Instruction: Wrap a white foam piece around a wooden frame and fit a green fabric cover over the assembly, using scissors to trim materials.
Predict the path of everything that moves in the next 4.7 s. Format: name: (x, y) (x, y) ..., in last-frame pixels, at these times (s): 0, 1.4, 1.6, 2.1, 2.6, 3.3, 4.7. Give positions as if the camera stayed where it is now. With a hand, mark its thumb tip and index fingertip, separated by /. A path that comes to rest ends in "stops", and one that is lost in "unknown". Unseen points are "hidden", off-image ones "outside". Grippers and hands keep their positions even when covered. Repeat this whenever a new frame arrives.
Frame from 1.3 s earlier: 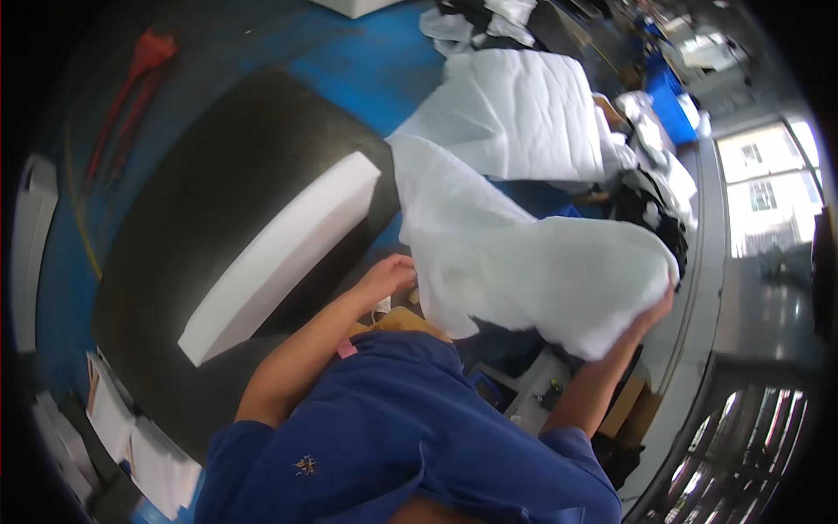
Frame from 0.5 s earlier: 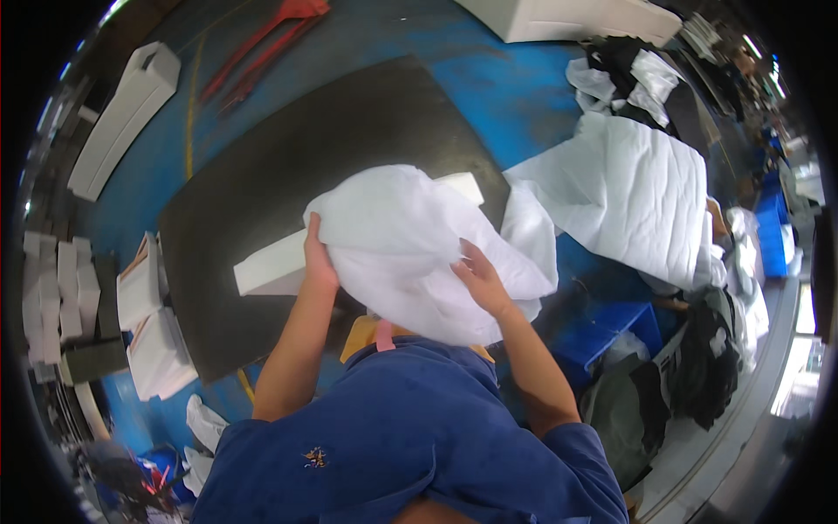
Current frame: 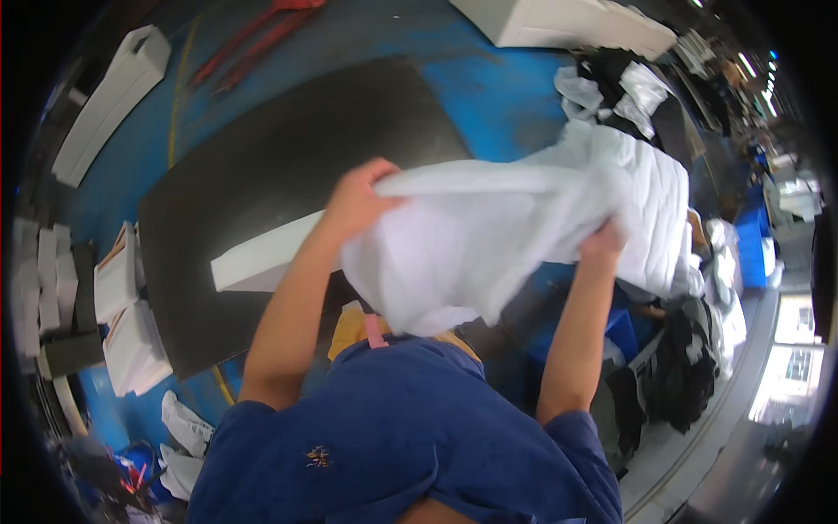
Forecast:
white foam batting sheet: (465, 236) (684, 333) (678, 323) (460, 286) (312, 227) (345, 244) (335, 251)
left hand: (408, 201)/(403, 172) (529, 334)/(559, 311) (531, 338)/(556, 325) (317, 313)/(317, 309) (175, 211)/(165, 205) (228, 285)/(226, 297) (224, 294)/(235, 294)
right hand: (623, 194)/(602, 174) (810, 350)/(807, 316) (812, 336)/(811, 299) (627, 299)/(626, 283) (490, 162)/(496, 166) (463, 213)/(471, 224) (466, 198)/(478, 206)

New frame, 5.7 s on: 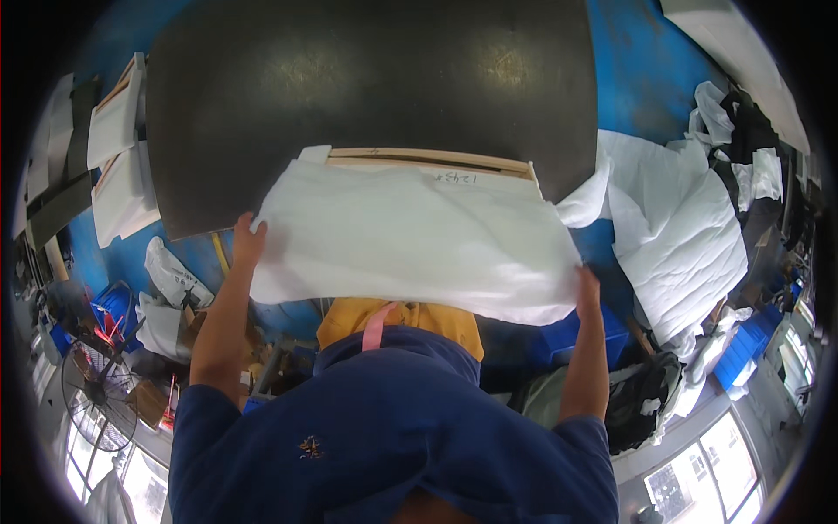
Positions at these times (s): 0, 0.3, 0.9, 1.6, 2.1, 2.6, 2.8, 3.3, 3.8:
white foam batting sheet: (412, 246) (416, 249) (410, 248) (424, 242) (410, 252) (408, 251) (415, 248) (440, 213) (473, 206)
left hand: (264, 229)/(248, 218) (268, 240)/(249, 237) (247, 262)/(251, 269) (280, 245)/(271, 232) (345, 195)/(343, 184) (361, 199)/(355, 187) (358, 224)/(353, 206) (314, 215)/(296, 187) (337, 189)/(328, 148)
right hand: (571, 269)/(569, 267) (563, 242)/(564, 245) (560, 242)/(563, 252) (585, 234)/(582, 243) (558, 249)/(559, 254) (548, 255)/(546, 262) (563, 256)/(547, 265) (581, 265)/(562, 252) (607, 271)/(592, 263)

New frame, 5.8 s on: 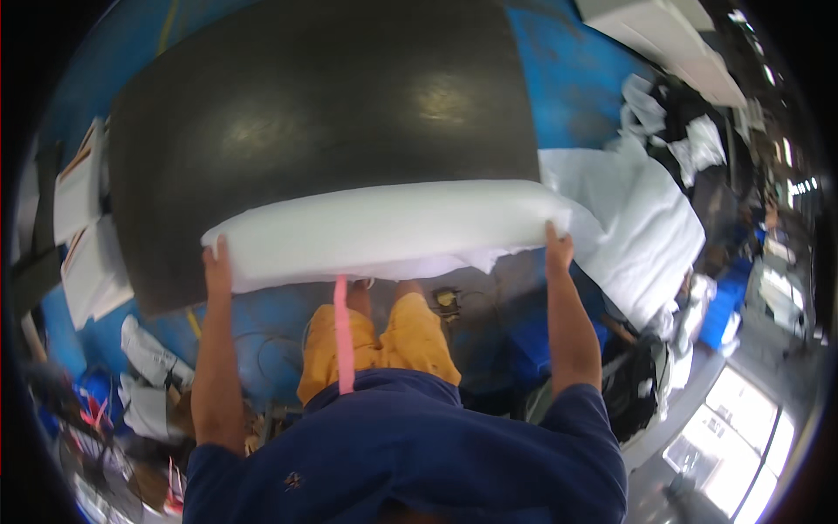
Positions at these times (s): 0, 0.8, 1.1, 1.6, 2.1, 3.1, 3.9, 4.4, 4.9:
white foam batting sheet: (390, 229) (410, 236) (406, 229) (439, 231) (445, 218) (395, 232) (363, 236) (391, 231) (385, 233)
white batting offcut strip: hidden hidden hidden hidden hidden (450, 283) (393, 297) (384, 305) (369, 293)
left hand: (223, 239)/(206, 240) (187, 266)/(187, 264) (302, 225)/(288, 196) (371, 266)/(367, 204) (526, 236)/(542, 230) (444, 250)/(459, 207) (336, 269)/(345, 222) (291, 267)/(284, 220) (252, 279)/(245, 220)
right hand: (550, 231)/(554, 229) (561, 222)/(556, 228) (544, 231)/(535, 231) (518, 250)/(513, 252) (513, 250)/(505, 249) (400, 281)/(400, 271) (292, 321)/(292, 313) (237, 358)/(238, 350) (256, 319)/(254, 296)

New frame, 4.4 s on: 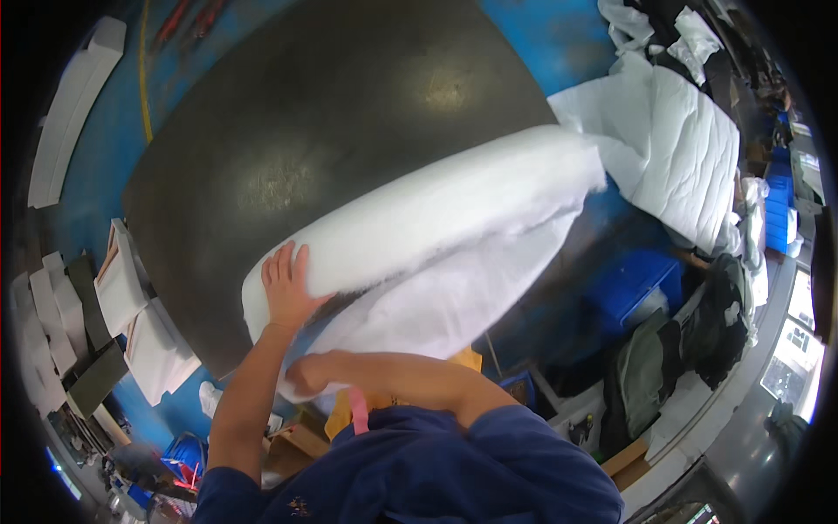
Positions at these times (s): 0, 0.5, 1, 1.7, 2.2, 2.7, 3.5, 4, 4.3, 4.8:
white foam batting sheet: (419, 223) (415, 227) (422, 218) (452, 198) (480, 248) (466, 261) (475, 274) (461, 271) (468, 258) (493, 230)
foam-padded wooden frame: hidden hidden hidden hidden (443, 199) (434, 207) (431, 215) (432, 214) (438, 199) (460, 176)
white batting offcut strip: (439, 301) (427, 292) (466, 280) (624, 206) (610, 154) stops
left hand: (328, 290)/(304, 245) (294, 312)/(268, 258) (297, 309)/(271, 254) (416, 240)/(388, 188) (451, 327)/(425, 281) (457, 326)/(432, 288) (455, 220)/(451, 221) (515, 229)/(501, 212) (533, 251)/(514, 227) (538, 279)/(543, 240)
right hand: (298, 393)/(300, 385) (311, 350)/(306, 329) (422, 337)/(437, 318) (625, 195)/(610, 202) (564, 175)/(547, 197) (529, 188)/(531, 194) (538, 200)/(538, 212) (538, 220)/(541, 226) (568, 209)/(557, 229) (591, 228)/(582, 239)

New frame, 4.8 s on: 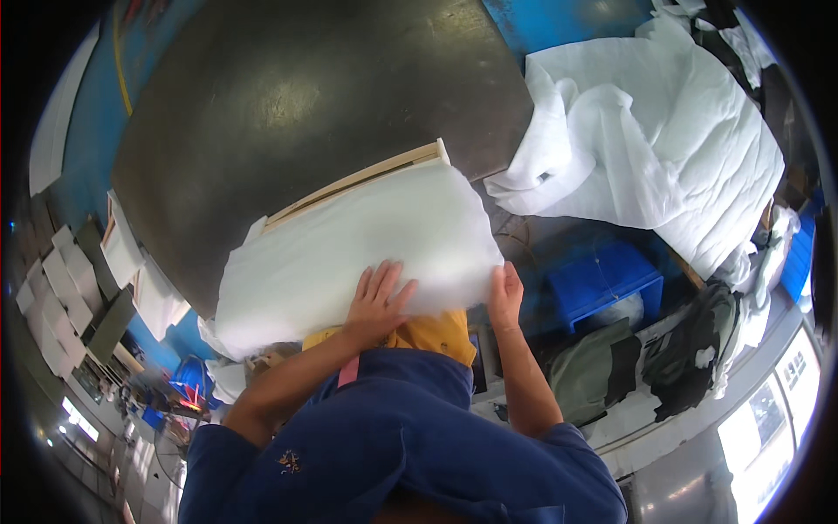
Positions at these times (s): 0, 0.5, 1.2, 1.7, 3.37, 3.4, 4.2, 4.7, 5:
white foam batting sheet: (360, 262) (346, 242) (368, 248) (356, 266) (332, 290) (333, 289) (306, 255) (311, 248) (299, 253)
foam-padded wooden frame: (354, 183) (429, 151) (361, 181) (348, 192) (326, 212) (326, 212) hidden hidden hidden
left hand: (405, 315)/(411, 281) (379, 281)/(394, 240) (389, 305)/(406, 273) (410, 318)/(421, 290) (245, 325)/(253, 326) (244, 327)/(254, 327) (206, 299)/(203, 295) (202, 308)/(208, 309) (210, 292)/(190, 284)
right hand: (495, 264)/(487, 269) (480, 232)/(465, 238) (459, 171)/(462, 186) (481, 200)/(479, 218) (546, 231)/(550, 241) (539, 236)/(539, 244) (496, 230)/(505, 227) (515, 200)/(506, 193) (514, 192)/(510, 182)

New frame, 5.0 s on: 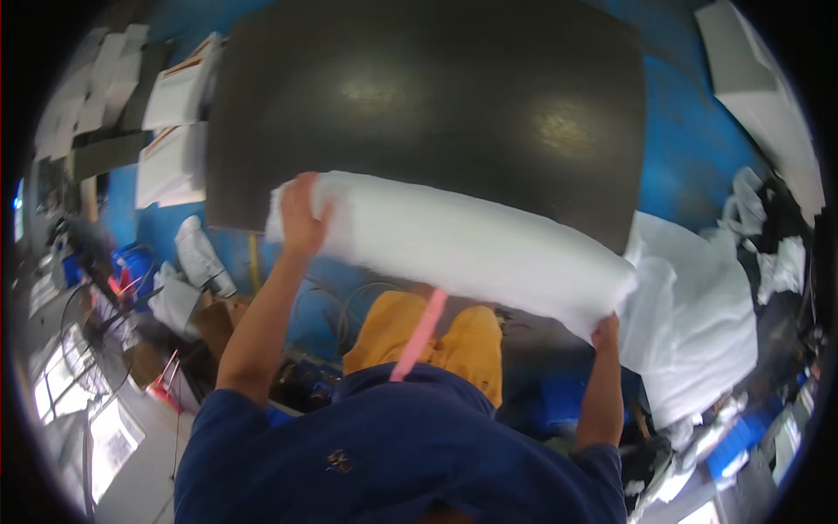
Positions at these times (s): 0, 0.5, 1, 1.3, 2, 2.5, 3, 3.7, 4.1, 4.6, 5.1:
white foam batting sheet: (452, 246) (484, 276) (492, 304) (477, 294) (525, 290) (534, 290) (544, 317) (543, 320) (543, 322) (566, 297) (529, 261)
foam-padded wooden frame: hidden (488, 217) (476, 227) (473, 223) (530, 236) (568, 251) (567, 250) (557, 247) (560, 248) (573, 257) (570, 251)
left hand: (332, 209)/(318, 183) (438, 310)/(447, 272) (408, 336)/(429, 296) (410, 337)/(428, 289) (561, 335)/(582, 302) (568, 323)/(587, 288) (589, 329)/(581, 317) (565, 324)/(561, 316) (567, 330)/(562, 317) (577, 331)/(606, 306) (575, 318)/(599, 304)
right hand: (606, 303)/(602, 295) (616, 321)/(597, 318) (580, 287)/(572, 292) (555, 292)/(550, 297) (557, 287)/(550, 288) (551, 291)/(545, 285) (580, 345)/(564, 337) (576, 355)/(570, 355) (576, 351)/(580, 334) (597, 338)/(593, 334) (579, 304)/(577, 302)

